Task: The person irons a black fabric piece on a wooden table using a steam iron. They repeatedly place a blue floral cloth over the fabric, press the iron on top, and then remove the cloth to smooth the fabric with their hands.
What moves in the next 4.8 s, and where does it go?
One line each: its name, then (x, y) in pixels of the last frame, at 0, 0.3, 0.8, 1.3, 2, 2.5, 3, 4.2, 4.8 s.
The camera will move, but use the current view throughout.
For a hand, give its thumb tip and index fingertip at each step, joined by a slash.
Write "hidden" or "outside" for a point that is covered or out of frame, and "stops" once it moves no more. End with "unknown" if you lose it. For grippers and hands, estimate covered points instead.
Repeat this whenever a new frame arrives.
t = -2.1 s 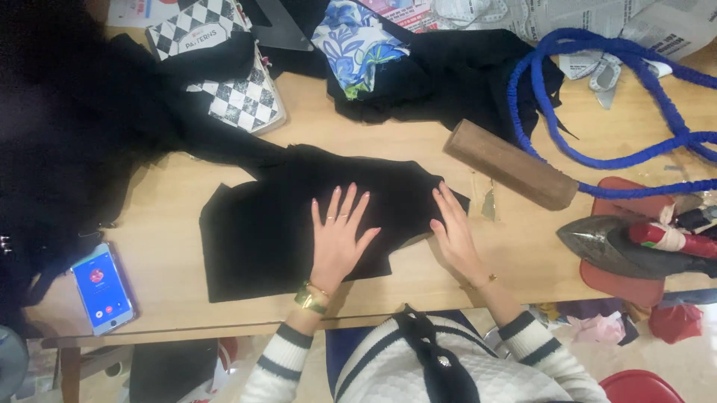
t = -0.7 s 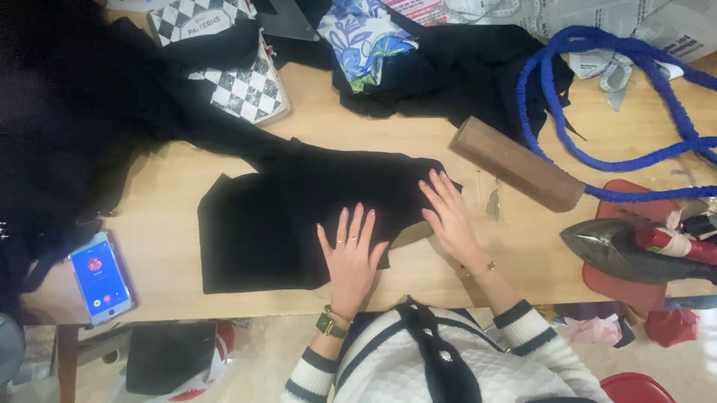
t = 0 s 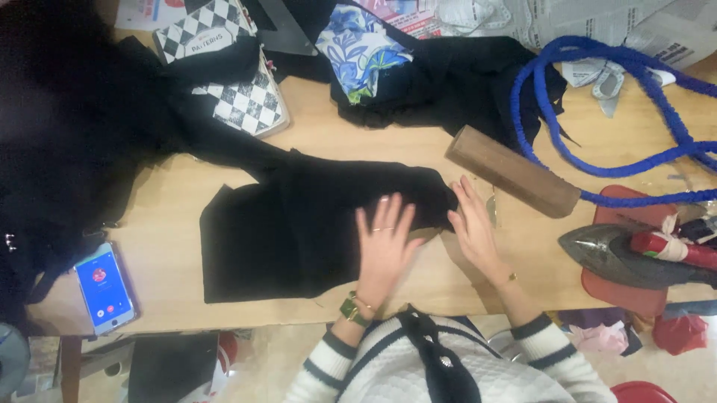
blue floral cloth: (360, 49) (360, 49) (358, 40) (428, 101) (476, 169) (471, 165) (432, 213) (432, 213) (421, 208)
steam iron with red handle: (641, 255) (641, 255) (641, 255) (641, 255) (641, 255) (641, 255) (641, 255) (549, 252) (499, 201)
left hand: (423, 239)/(411, 207) (438, 245)/(433, 207) (442, 238)/(429, 214) (407, 132)/(386, 85) (488, 141)/(486, 133) (376, 147)/(381, 145) (426, 217)/(429, 187) (439, 226)/(429, 192) (394, 204)/(377, 170)
right hand: (450, 211)/(452, 183) (412, 133)/(413, 98) (331, 92)/(339, 68) (460, 89)/(458, 87) (502, 164)/(503, 145) (478, 243)/(473, 224) (437, 235)/(441, 203) (553, 235)/(566, 206) (490, 174)/(513, 178)

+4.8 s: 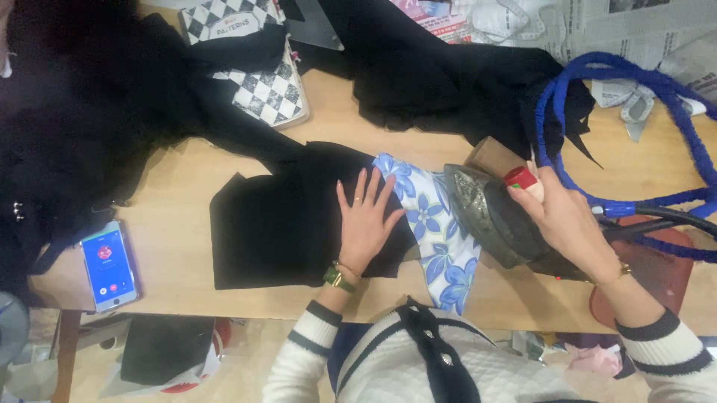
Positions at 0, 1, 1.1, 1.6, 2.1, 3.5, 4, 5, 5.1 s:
steam iron with red handle: (518, 219) (486, 212) (497, 220) (492, 222) (470, 200) (497, 252) (475, 197) (636, 298) (643, 292)
left hand: (409, 211)/(395, 174) (403, 226)/(409, 213) (403, 226)/(407, 213) (401, 225)/(404, 216) (392, 220)/(393, 212) (386, 216)/(388, 207) (373, 212)/(374, 200) (401, 161)/(395, 158) (418, 150)/(414, 152)
right hand: (513, 191)/(535, 197) (480, 173)/(494, 177) (493, 186)/(508, 191) (483, 197)/(502, 199) (459, 178)/(477, 171) (492, 256)/(506, 232) (460, 176)/(479, 166) (666, 279)/(658, 264) (679, 275)/(679, 275)

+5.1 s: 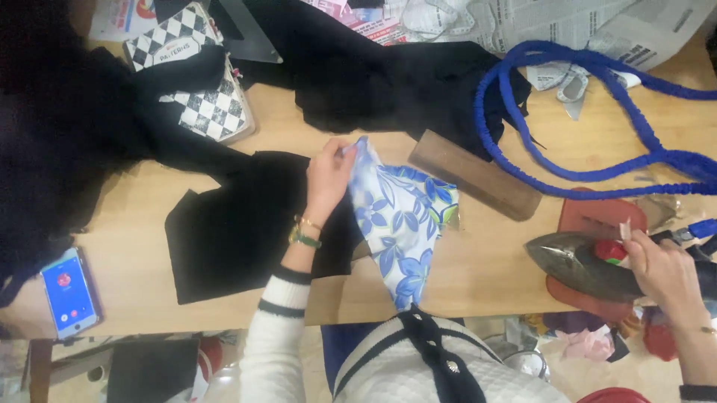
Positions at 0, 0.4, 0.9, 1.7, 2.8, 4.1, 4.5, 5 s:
black fabric piece: (285, 224) (285, 224) (291, 221) (302, 226) (290, 224) stops
blue floral cloth: (400, 213) (313, 54) (253, 52) (253, 52) (253, 52) (254, 50) (266, 46) (331, 214)
left hand: (354, 146)/(352, 149) outside (349, 204)/(343, 172) (361, 205)/(356, 174) (364, 212)/(359, 178) (231, 92)/(233, 80) (249, 89)/(251, 83) (322, 298)/(319, 298)
right hand: (629, 243)/(632, 244) (636, 231)/(639, 224) (391, 195)/(386, 173) (429, 236)/(425, 219) (397, 215)/(399, 187) (398, 231)/(399, 201) (401, 223)/(410, 195) (354, 248)/(352, 239)

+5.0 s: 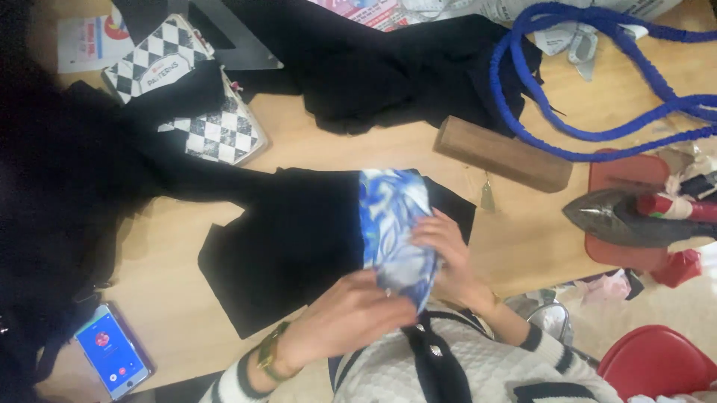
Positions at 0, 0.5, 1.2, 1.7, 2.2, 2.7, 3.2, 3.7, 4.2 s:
blue floral cloth: (398, 229) (418, 282) (423, 203) (430, 206) (426, 199) (421, 208) stops
steam iron with red handle: (643, 218) (643, 218) (643, 218) (643, 218) (627, 212) (582, 229) (476, 200) (494, 206) (441, 188)
left hand: (414, 320)/(409, 319) (376, 260)/(379, 252) (341, 205)/(348, 200) (447, 213)/(440, 184) (447, 227)/(430, 188) (444, 230)/(431, 197) (430, 256)/(421, 228) (426, 257)/(420, 231) (425, 257)/(419, 235)
right hand: (416, 255)/(411, 246) (472, 296)/(473, 272) (462, 261)/(457, 249) (464, 232)/(462, 208) (633, 195)/(649, 186) (586, 222)/(602, 186) (456, 174)/(476, 167) (481, 176)/(501, 175) (426, 158)/(446, 157)

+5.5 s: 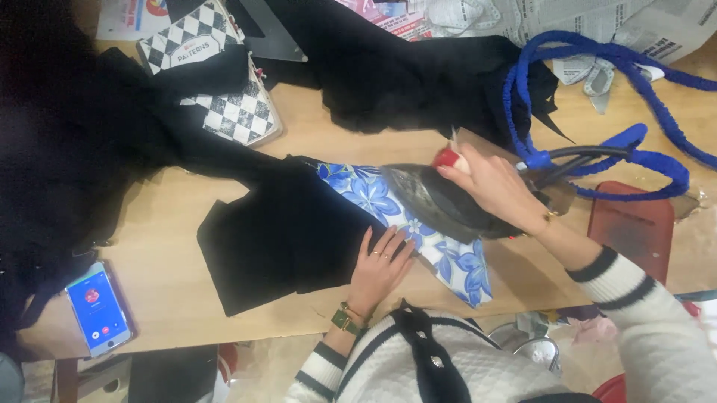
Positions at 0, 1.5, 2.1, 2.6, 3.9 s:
black fabric piece: (323, 233) (323, 233) (317, 246) (317, 249) (322, 241)
steam iron with red handle: (454, 198) (627, 253) stops
left hand: (413, 258)/(413, 244) (380, 189)/(375, 158) (346, 241)/(335, 206) (283, 203)/(273, 183) (392, 247)/(390, 214)
right hand: (439, 169)/(455, 163) (528, 188)/(520, 177) (433, 211)/(431, 191) (433, 212)/(436, 192) (418, 193)/(421, 180)

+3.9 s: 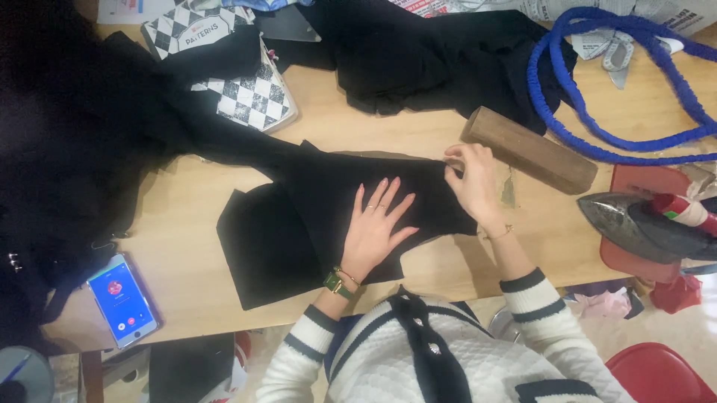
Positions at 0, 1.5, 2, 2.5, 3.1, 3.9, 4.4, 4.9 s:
black fabric piece: (347, 224) (347, 223) (347, 225) (347, 221) (346, 223) (343, 226) (366, 213) (371, 210)
left hand: (418, 228)/(414, 195) (419, 227)/(415, 197) (420, 228)/(414, 201) (419, 227)/(416, 199) (419, 227)/(412, 202) (371, 224)/(364, 197) (401, 211)/(389, 178) (316, 236)/(299, 214)
right hand: (440, 173)/(443, 159) (437, 172)/(437, 171) (407, 187)/(417, 189) (424, 178)/(430, 174) (406, 191)/(416, 188) (462, 170)/(464, 163) (503, 154)/(507, 149) (456, 190)/(461, 169)

